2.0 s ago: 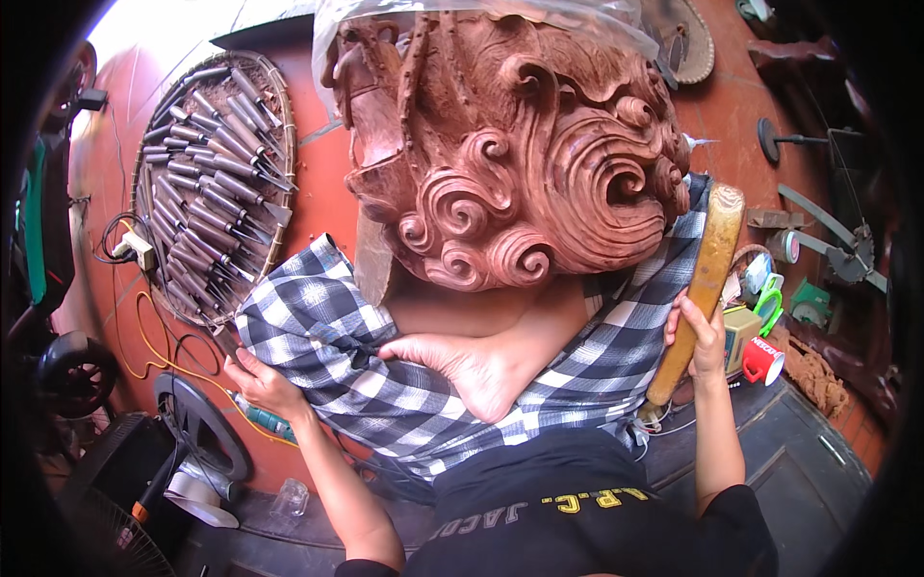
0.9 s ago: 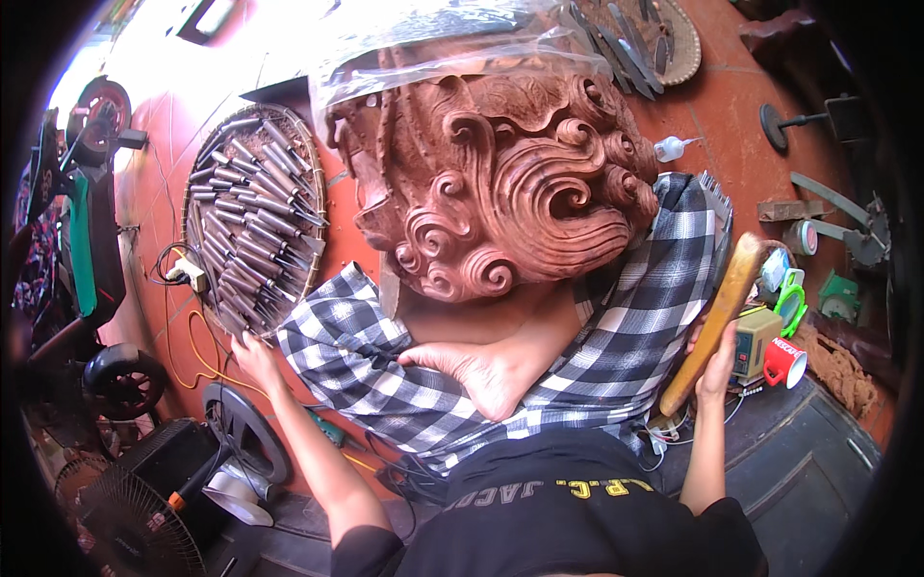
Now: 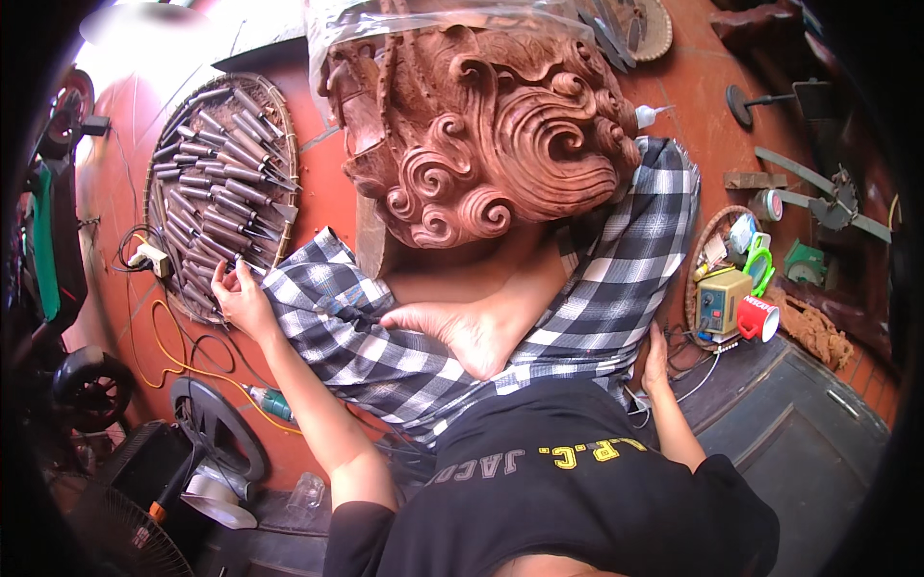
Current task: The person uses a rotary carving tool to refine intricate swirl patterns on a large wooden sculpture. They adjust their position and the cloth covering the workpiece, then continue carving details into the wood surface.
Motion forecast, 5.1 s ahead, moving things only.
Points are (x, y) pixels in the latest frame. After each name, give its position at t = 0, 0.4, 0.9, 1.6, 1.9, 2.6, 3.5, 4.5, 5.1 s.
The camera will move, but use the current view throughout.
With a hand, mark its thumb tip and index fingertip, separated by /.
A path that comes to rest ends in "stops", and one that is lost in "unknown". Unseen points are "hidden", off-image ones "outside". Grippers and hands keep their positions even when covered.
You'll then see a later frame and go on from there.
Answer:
wooden mallet: (641, 361) (645, 326) (637, 277) hidden hidden hidden hidden hidden hidden
grey rotary carving handpiece: hidden (693, 210) (693, 210) (692, 217) (734, 231) (582, 312) (589, 357) (608, 336) (610, 330)
small round-tipped burr bit: hidden hidden hidden hidden hidden (545, 254) hidden (716, 220) (702, 206)
left hand: (240, 260)/(223, 263) (238, 253)/(221, 257) (225, 249)/(209, 247) (238, 239)/(224, 233) (319, 235)/(310, 222) (621, 310)/(567, 325) (594, 353)/(604, 337) (584, 351)/(587, 350) (587, 346)/(588, 347)
right hand: (655, 325)/(646, 317) (629, 344)/(626, 338) (632, 297)/(638, 296) (664, 223)/(686, 225) (703, 241)/(704, 237) (570, 323)/(579, 305) (640, 328)/(625, 304) (728, 227)/(725, 214) (711, 212)/(712, 205)

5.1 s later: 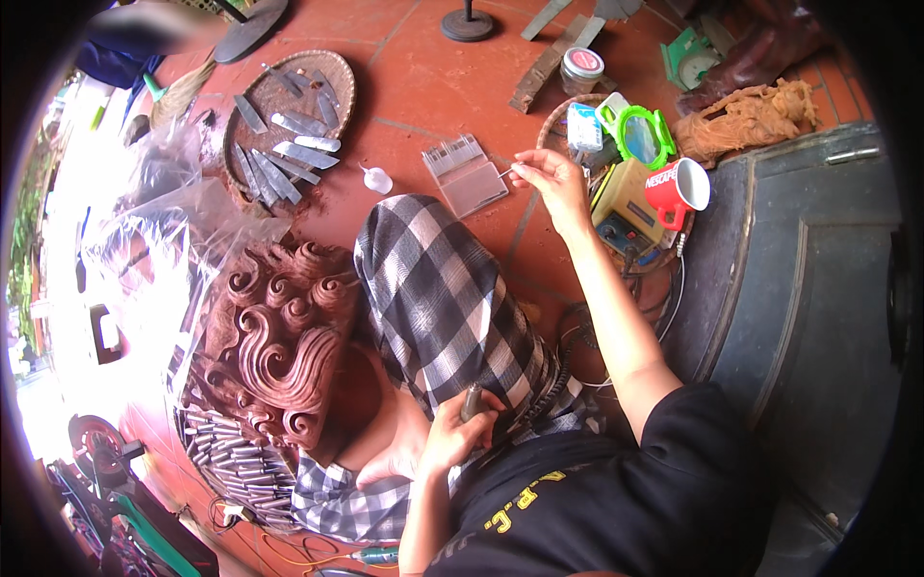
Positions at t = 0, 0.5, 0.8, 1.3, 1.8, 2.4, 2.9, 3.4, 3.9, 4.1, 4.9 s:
grey rotary carving handpiece: (471, 407) (471, 403) (474, 403) (483, 399) (457, 426) (423, 448) (450, 430) (442, 426) (435, 434) (434, 435) (422, 433)
flame-shaped burr bit: hidden hidden hidden hidden hidden (431, 394) (418, 427) (415, 419) (394, 376) (392, 382) (350, 392)
left hand: (490, 413)/(498, 408) (490, 412)/(499, 407) (493, 412)/(501, 407) (499, 409)/(506, 403) (478, 431)/(482, 421) (436, 439)/(436, 427) (469, 440)/(470, 422) (463, 431)/(464, 419) (447, 419)/(446, 408) (444, 418)/(443, 409) (384, 418)/(414, 401)
right hand: (518, 166)/(515, 157) (501, 174)/(500, 169) (500, 183)/(497, 178) (496, 181)/(495, 179) (476, 383)/(493, 373) (435, 396)/(423, 388) (403, 410)/(410, 405) (406, 407)/(412, 403) (516, 161)/(525, 157) (512, 171)/(516, 164) (481, 305)/(485, 295)

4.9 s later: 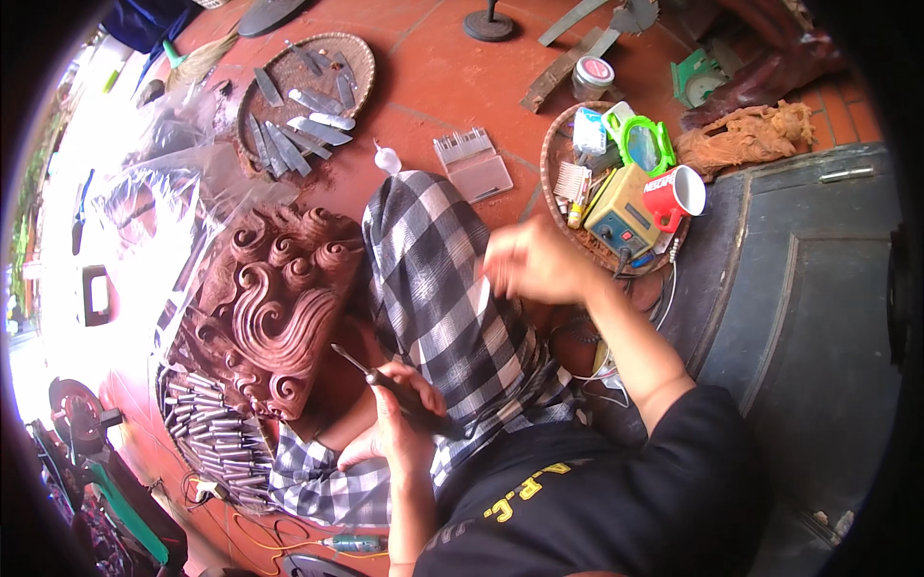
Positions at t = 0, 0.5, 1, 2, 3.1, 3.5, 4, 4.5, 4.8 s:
grey rotary carving handpiece: (413, 404) (429, 411) (451, 401) (416, 413) (405, 430) (401, 432) (404, 436) (412, 425) (431, 419)
flame-shaped burr bit: (345, 355) (358, 399) (374, 382) (360, 394) (346, 403) (337, 406) (332, 414) (328, 421) (338, 413)
left hand: (376, 384)/(408, 371) (255, 369)/(290, 320) (290, 392)/(328, 366) (325, 408)/(340, 389) (326, 410)/(349, 391) (385, 451)/(402, 398) (366, 437)/(380, 413) (345, 434)/(364, 408) (369, 415)/(391, 395)
right hand: (483, 282)/(487, 275) (439, 439)/(446, 420) (455, 433)/(468, 417) (437, 425)/(441, 399) (421, 433)/(433, 442) (423, 415)/(439, 453) (414, 453)/(428, 457) (586, 251)/(601, 246) (645, 214)/(661, 216)

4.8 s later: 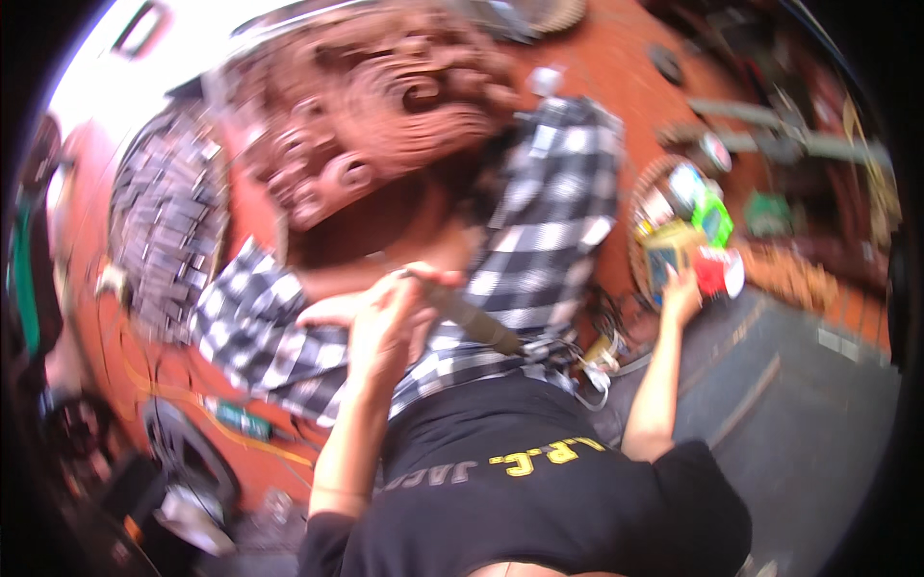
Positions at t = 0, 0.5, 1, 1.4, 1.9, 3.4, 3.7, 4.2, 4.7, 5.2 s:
grey rotary carving handpiece: (471, 317) (496, 323) (427, 224) (325, 229) (294, 194) (256, 179) (256, 183) (253, 186) (249, 175) (250, 178)
flame-shaped burr bit: (384, 253) (431, 245) (350, 175) (308, 196) (303, 177) (286, 162) (287, 160) (289, 179) (297, 190) (290, 185)
left hand: (406, 278)/(432, 272) (444, 267)/(492, 263) (350, 185)/(415, 149) (301, 204)/(344, 171) (293, 186)/(322, 191) (264, 173)/(293, 152) (262, 174)/(295, 149) (268, 186)/(280, 189) (272, 193)/(290, 184) (266, 192)/(280, 181)
right hand: (672, 268)/(682, 277) (681, 256)/(691, 260) (403, 265)/(379, 161) (329, 226)/(306, 195) (312, 201)/(309, 167) (291, 173)/(291, 153) (291, 172)/(290, 154) (294, 187)/(297, 164) stops

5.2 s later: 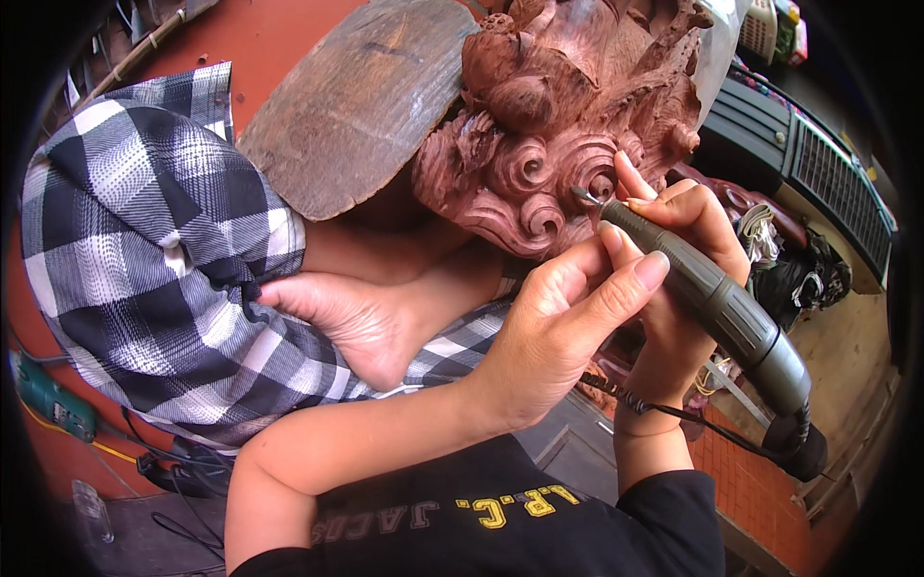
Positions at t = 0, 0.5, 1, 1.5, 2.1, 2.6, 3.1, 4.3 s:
grey rotary carving handpiece: (710, 299) (718, 293) (747, 258) (739, 230) (732, 236) (722, 263) (730, 260) (607, 355)
flame-shaped burr bit: (585, 196) (591, 215) (624, 214) (631, 209) (612, 209) (603, 211) (612, 209) (565, 268)
left hand: (651, 254)/(663, 267) (656, 260)/(668, 279) (716, 274)/(705, 268) (711, 258)/(714, 251) (701, 265)/(702, 254) (683, 270)/(679, 269) (687, 268)/(686, 269) (529, 347)/(538, 333)
right hand: (608, 219)/(638, 221) (621, 233)/(645, 228) (658, 225)/(671, 175) (663, 250)/(650, 175) (632, 213)/(645, 184) (634, 238)/(641, 206) (653, 222)/(649, 200) (554, 311)/(594, 306)

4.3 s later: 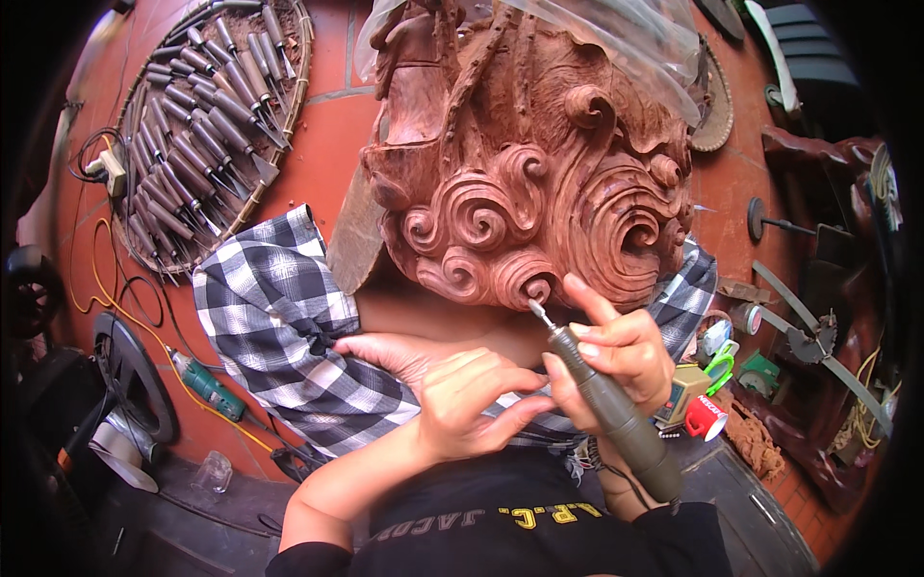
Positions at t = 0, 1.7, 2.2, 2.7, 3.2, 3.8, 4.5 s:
grey rotary carving handpiece: (614, 411) (425, 393) (416, 381) (442, 399) (472, 357) (478, 296) (466, 272)
flame-shaped burr bit: (540, 312) (480, 289) (456, 273) (491, 300) (526, 257) (540, 217) (526, 190)
left hand: (545, 398)/(537, 382) (488, 318)/(446, 301) (471, 300)/(428, 286) (500, 339)/(463, 313) (532, 292)/(500, 268) (532, 250)/(507, 216) (513, 238)/(497, 202)
right hand: (542, 358)/(581, 351) (375, 481)/(399, 462) (364, 480)/(390, 463) (379, 500)/(407, 478) (389, 479)/(418, 454) (372, 407)/(401, 382) (354, 399)/(393, 368)

